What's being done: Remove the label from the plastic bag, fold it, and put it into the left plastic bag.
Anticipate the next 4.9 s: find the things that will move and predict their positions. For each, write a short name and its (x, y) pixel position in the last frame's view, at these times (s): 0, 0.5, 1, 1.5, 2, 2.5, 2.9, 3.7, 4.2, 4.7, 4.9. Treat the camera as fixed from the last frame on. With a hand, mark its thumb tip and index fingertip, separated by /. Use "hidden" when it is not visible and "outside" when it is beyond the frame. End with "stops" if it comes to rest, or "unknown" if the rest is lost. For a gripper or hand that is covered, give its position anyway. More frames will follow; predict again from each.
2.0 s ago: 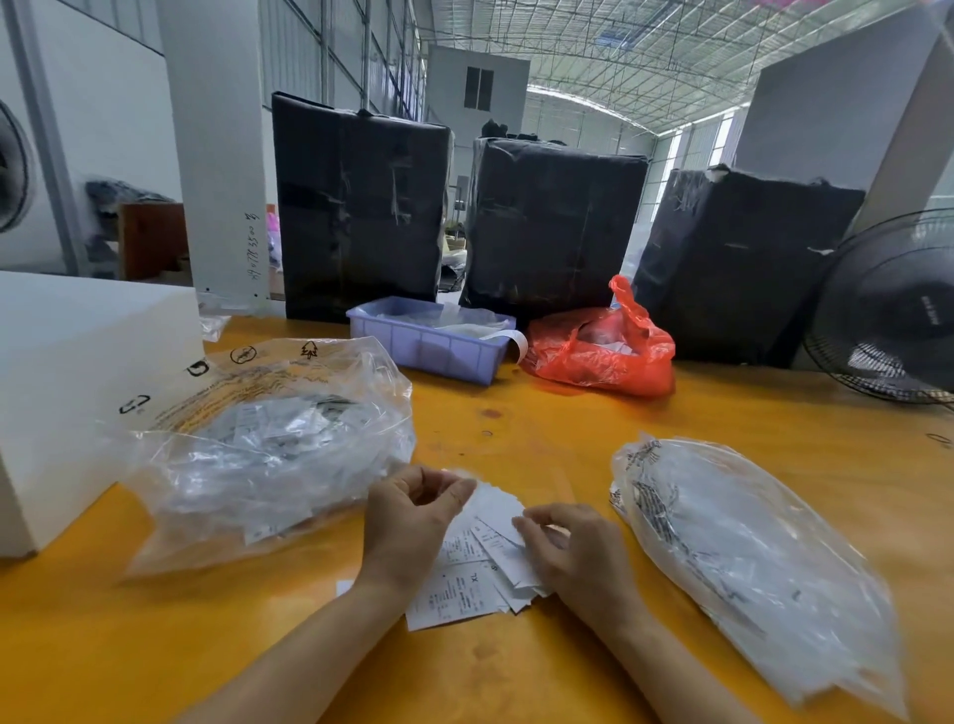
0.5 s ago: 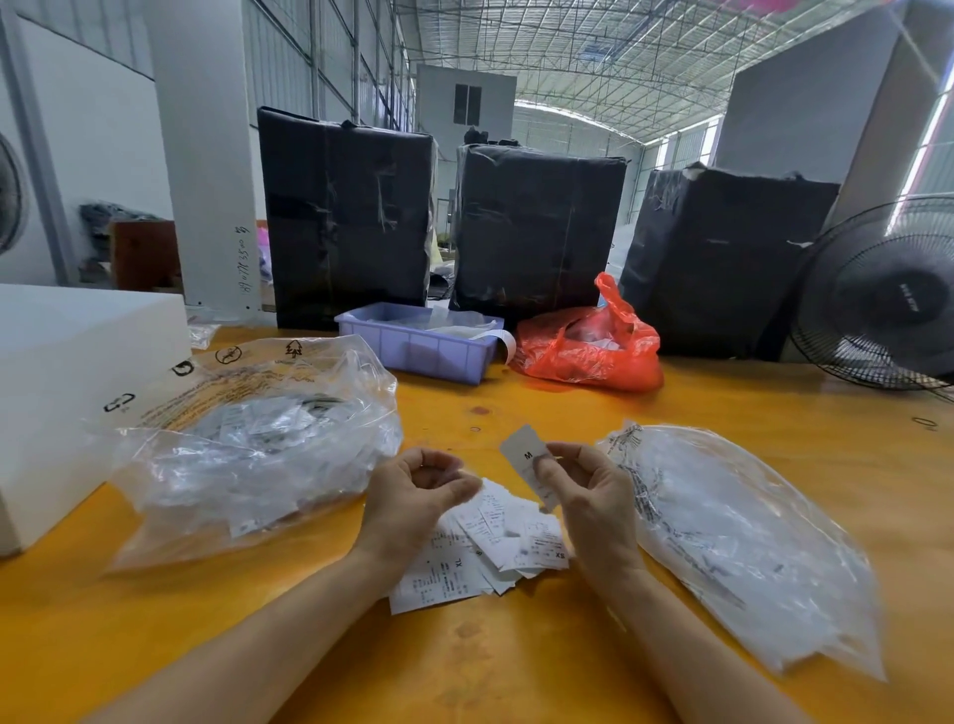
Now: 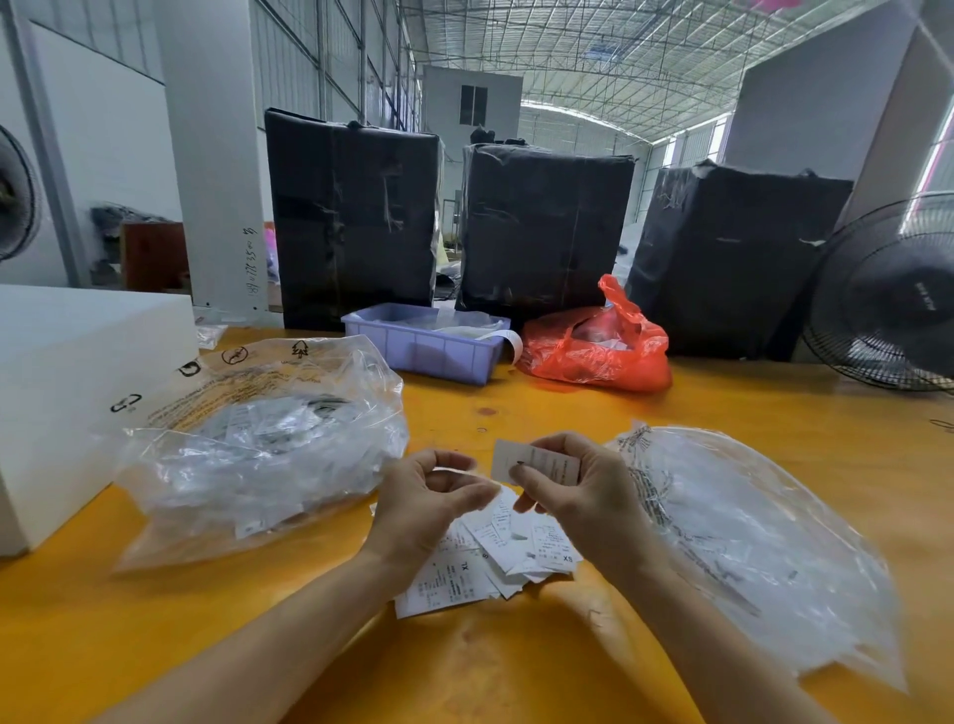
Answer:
white printed paper label: (534, 464) (533, 468) (538, 462) (522, 490) (516, 482) (498, 502) (464, 512) (292, 411) hidden hidden hidden
left hand: (500, 489)/(474, 462) (504, 493)/(480, 465) (498, 492)/(475, 466) (502, 497)/(483, 474) (487, 461)/(497, 491) (502, 462)/(513, 489) (492, 448)/(502, 466) (278, 401)/(272, 408) (383, 402)/(389, 387) (479, 514)/(498, 495) (525, 481)/(520, 497)
right hand: (511, 470)/(521, 458) (514, 470)/(520, 459) (518, 467)/(524, 453) (506, 500)/(507, 491) (530, 478)/(513, 473) (524, 465)/(513, 469) (480, 487)/(473, 471) (681, 465)/(674, 476) (690, 513)/(677, 492) (694, 471)/(686, 469) (597, 427)/(601, 423)

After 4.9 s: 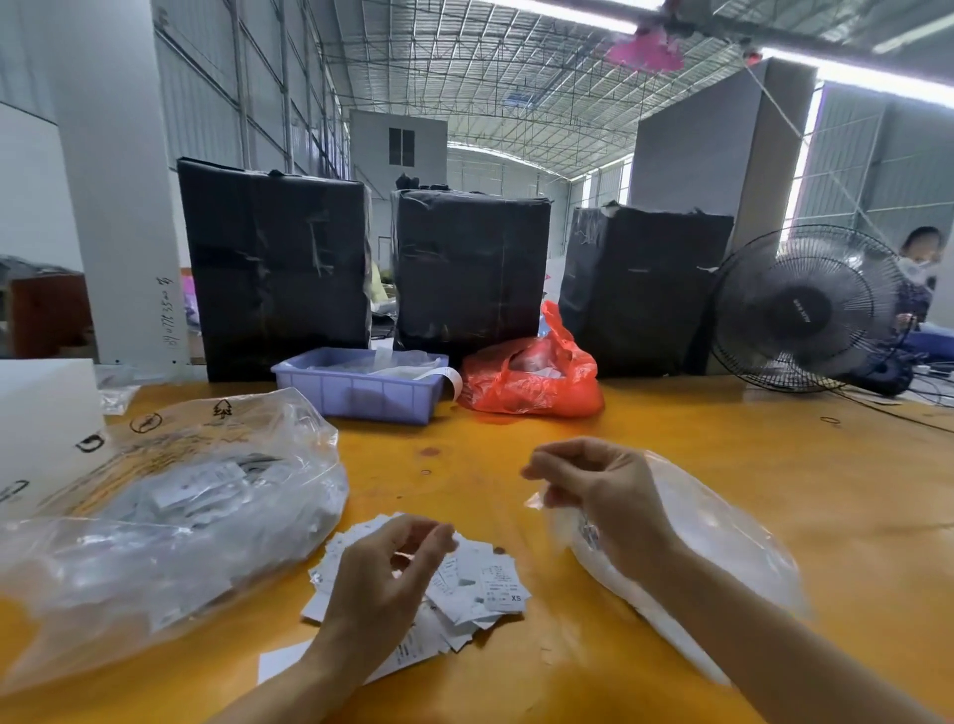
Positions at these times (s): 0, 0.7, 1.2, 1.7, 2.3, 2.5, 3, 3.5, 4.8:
white printed paper label: hidden hidden hidden hidden hidden hidden (489, 545) (466, 495) (468, 503)
thin plastic tag fastener: (534, 497) (453, 550) (440, 531) (436, 538) (415, 518) hidden hidden hidden hidden
left hand: (464, 524)/(460, 541) (471, 553)/(461, 575) (436, 520)/(437, 527) (420, 522)/(429, 520) (417, 523)/(407, 513) (413, 525)/(406, 515) (423, 517)/(429, 531) (446, 539)/(448, 543) (439, 531)/(452, 547)
right hand: (528, 463)/(531, 458) (447, 530)/(450, 511) (442, 548)/(443, 541) (421, 550)/(432, 564) (445, 606)/(461, 521) (476, 616)/(478, 528) (484, 531)/(497, 550) (467, 489)/(470, 486) (471, 497)/(474, 498)

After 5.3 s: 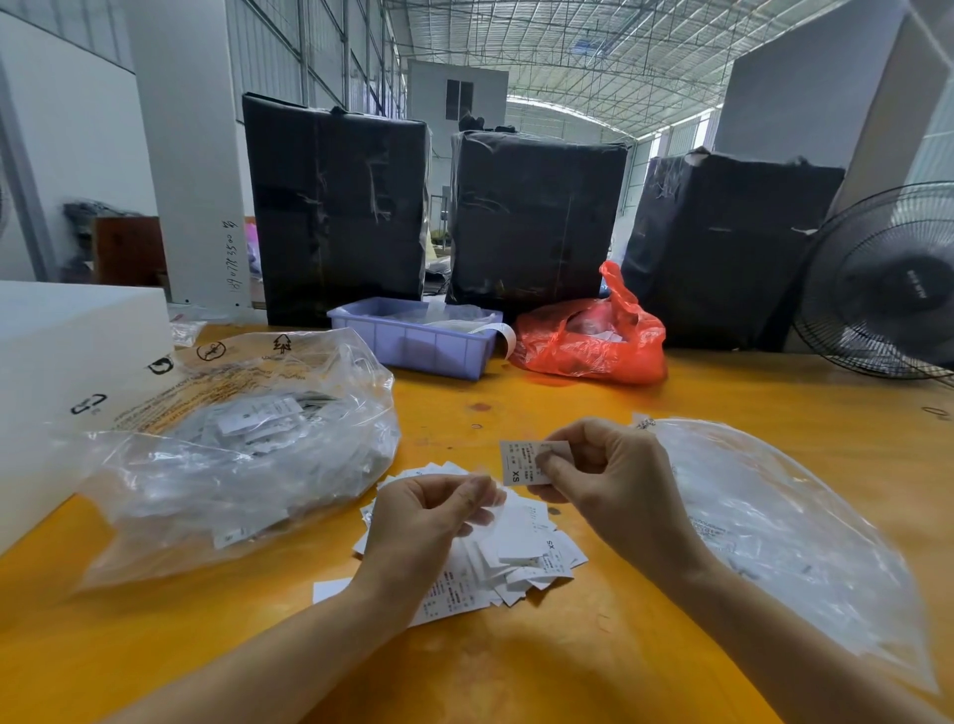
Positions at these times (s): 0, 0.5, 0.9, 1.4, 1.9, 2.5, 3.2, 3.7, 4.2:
white printed paper label: (534, 463) (530, 473) (525, 469) (522, 475) (525, 471) (523, 474) (528, 466) (526, 468) (524, 485)
left hand: (491, 475)/(502, 490) (513, 512)/(495, 483) (509, 510)/(485, 478) (504, 507)/(480, 475) (504, 507)/(482, 477) (505, 509)/(482, 476) (501, 500)/(491, 478) (501, 497)/(501, 479) (492, 479)/(515, 486)
right hand: (534, 454)/(538, 457) (531, 460)/(532, 466) (527, 458)/(529, 461) (525, 463)/(526, 469) (527, 458)/(525, 463) (528, 462)/(525, 467) (527, 461)/(528, 463) (525, 467)/(524, 464) (526, 477)/(527, 484)

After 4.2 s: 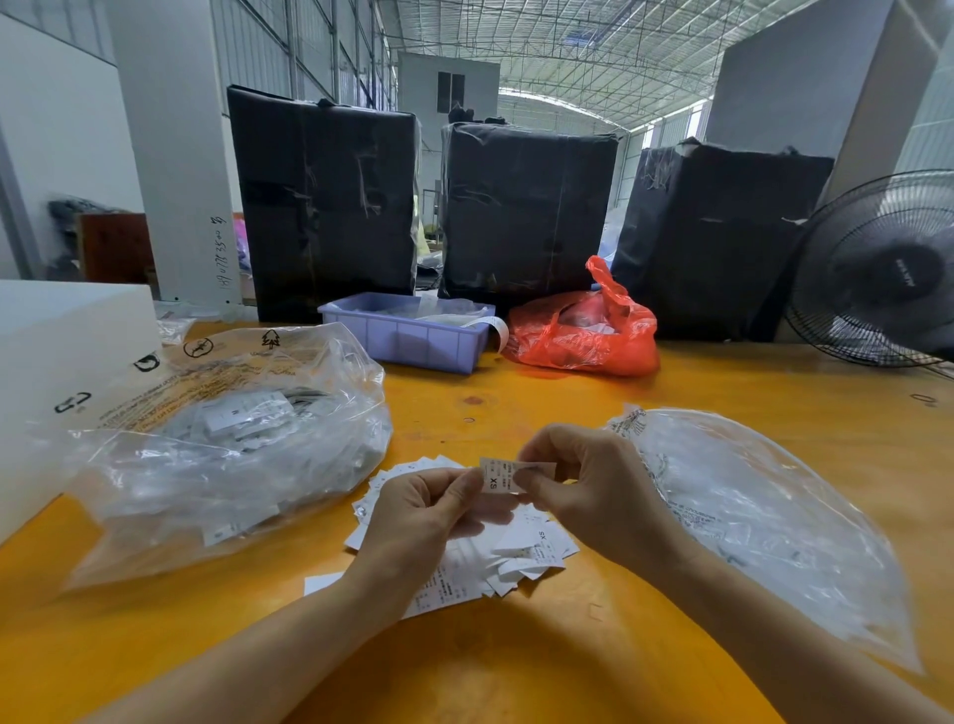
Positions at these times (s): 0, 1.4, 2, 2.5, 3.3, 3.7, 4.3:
white printed paper label: (514, 476) (476, 493) (366, 385) hidden hidden hidden hidden
thin plastic tag fastener: hidden hidden hidden hidden (713, 408) (522, 452) (477, 481)
left hand: (483, 471)/(505, 478) (475, 440)/(495, 467) (350, 379)/(351, 385) unknown
right hand: (517, 469)/(517, 476) (495, 476)/(489, 466) (716, 447)/(700, 454) (674, 498)/(682, 491) (736, 414)/(735, 421) (526, 490)/(543, 443) (512, 527)/(530, 436)

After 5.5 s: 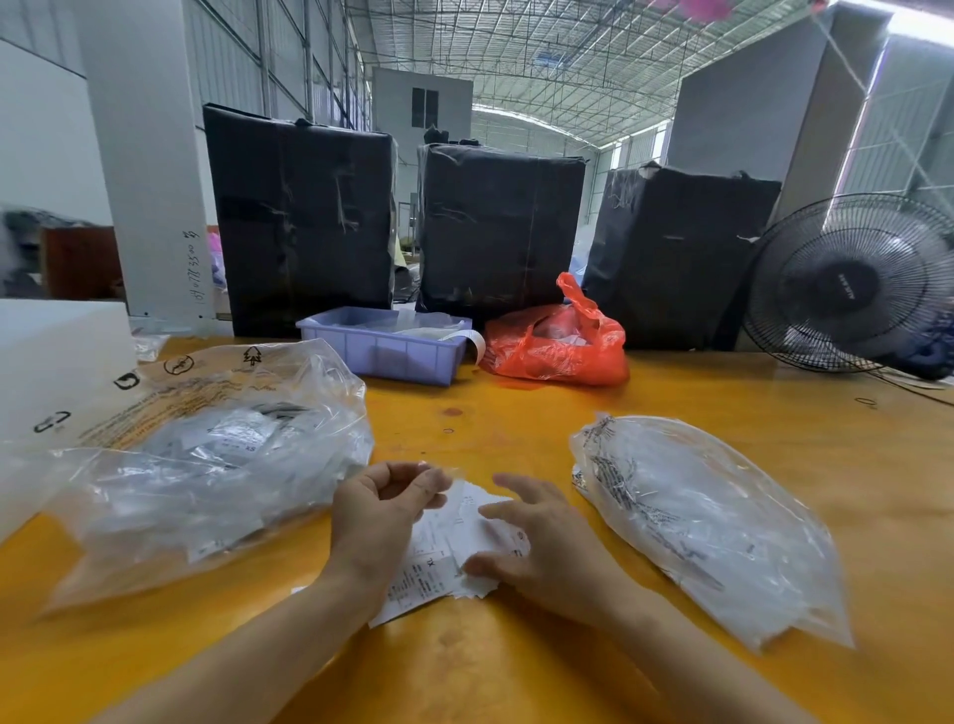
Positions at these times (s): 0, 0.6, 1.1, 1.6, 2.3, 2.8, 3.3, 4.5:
thin plastic tag fastener: (432, 466) hidden hidden (472, 506) (465, 500) stops
left hand: (444, 471)/(436, 469) (485, 500)/(470, 489) (496, 522)/(480, 496) (502, 522)/(488, 496) (504, 518)/(486, 491) (503, 513)/(493, 491) (499, 508)/(496, 486) (508, 513)/(490, 479)
right hand: (461, 552)/(471, 502) (550, 463)/(533, 475) (528, 469)/(532, 455) (521, 473)/(524, 466) (518, 477)/(524, 473) (524, 466)/(529, 464) stops

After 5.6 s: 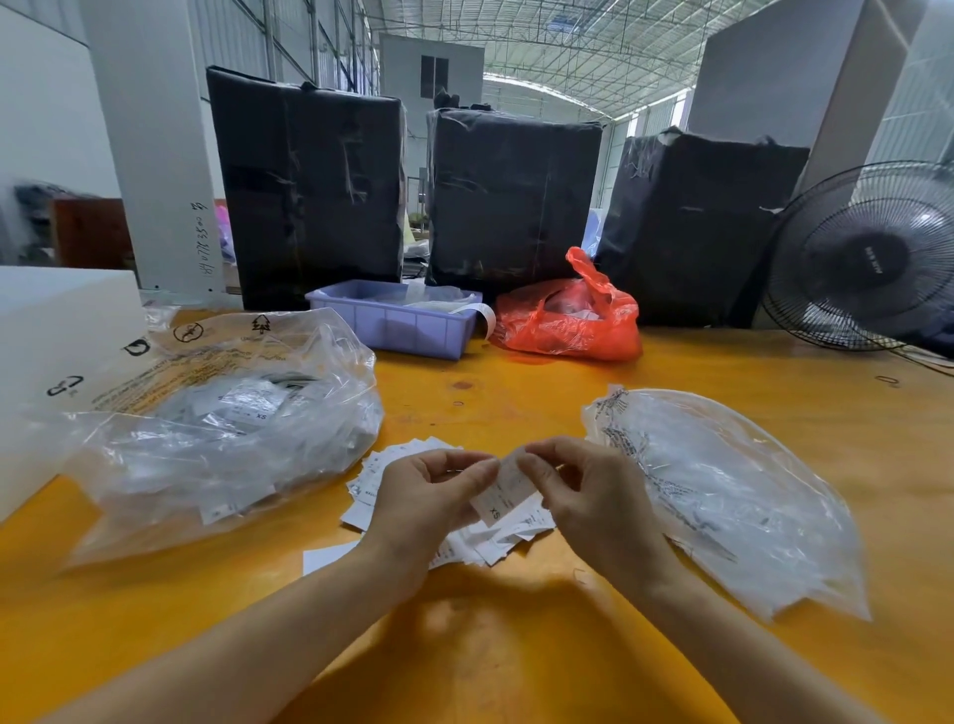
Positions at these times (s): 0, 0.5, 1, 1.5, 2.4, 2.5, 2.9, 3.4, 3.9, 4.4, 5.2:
white printed paper label: (504, 488) (489, 470) (292, 342) hidden hidden hidden hidden hidden hidden hidden hidden
white printed paper label: hidden hidden hidden hidden hidden hidden hidden hidden (490, 514) (532, 452) (538, 439)
thin plastic tag fastener: hidden hidden hidden hidden (513, 458) (514, 468) (506, 460) (493, 484) hidden hidden (484, 462)
left hand: (498, 467)/(499, 465) (483, 431)/(491, 436) (261, 338)/(255, 337) (240, 386)/(220, 367) (513, 461)/(507, 462) (523, 466)/(507, 470) (506, 454)/(496, 460) (539, 507)/(522, 459) (475, 452)/(460, 454) (462, 448)/(460, 446) (515, 492)/(494, 464)
right hand: (519, 450)/(509, 445) (510, 460)/(510, 449) (681, 460)/(717, 472) (693, 448)/(689, 456) (498, 478)/(507, 448) (492, 493)/(497, 467) (492, 494)/(504, 455) (512, 475)/(511, 444) (477, 524)/(478, 474) (539, 455)/(524, 464) (517, 452)/(525, 440)

